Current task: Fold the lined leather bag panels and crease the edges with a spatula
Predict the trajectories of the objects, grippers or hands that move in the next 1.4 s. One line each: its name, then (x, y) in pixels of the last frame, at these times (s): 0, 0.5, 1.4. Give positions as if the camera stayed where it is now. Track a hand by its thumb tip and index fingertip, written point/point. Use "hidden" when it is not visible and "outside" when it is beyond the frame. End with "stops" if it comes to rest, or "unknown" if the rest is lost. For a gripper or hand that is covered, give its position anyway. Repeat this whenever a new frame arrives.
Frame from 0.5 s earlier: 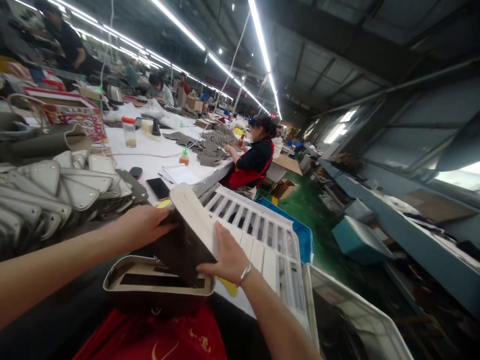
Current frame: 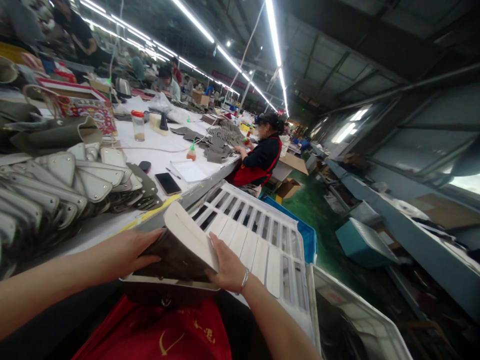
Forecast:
olive leather bag shell: (167, 294) (167, 284) (164, 287)
dark bag insert with cream base: (186, 245) (181, 253) (173, 269)
left hand: (159, 253)/(166, 239) (144, 248)/(155, 243) (148, 256)/(154, 241)
right hand: (205, 273)/(210, 233) (209, 274)/(208, 239) (197, 289)/(191, 253)

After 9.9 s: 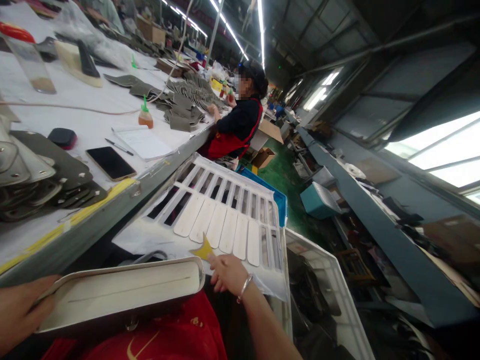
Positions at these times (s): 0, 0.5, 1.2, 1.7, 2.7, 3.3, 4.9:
olive leather bag shell: hidden (138, 311) (138, 313) (136, 314) (136, 317) (136, 315) (115, 312)
dark bag insert with cream base: hidden (142, 285) (142, 287) (141, 287) (140, 288) (141, 287) (115, 295)
right hand: (208, 258)/(207, 275) (201, 270)/(201, 280) (200, 270)/(201, 283) (199, 272)/(199, 283) (200, 272)/(198, 282) (199, 271)/(199, 283) (196, 268)/(196, 293)

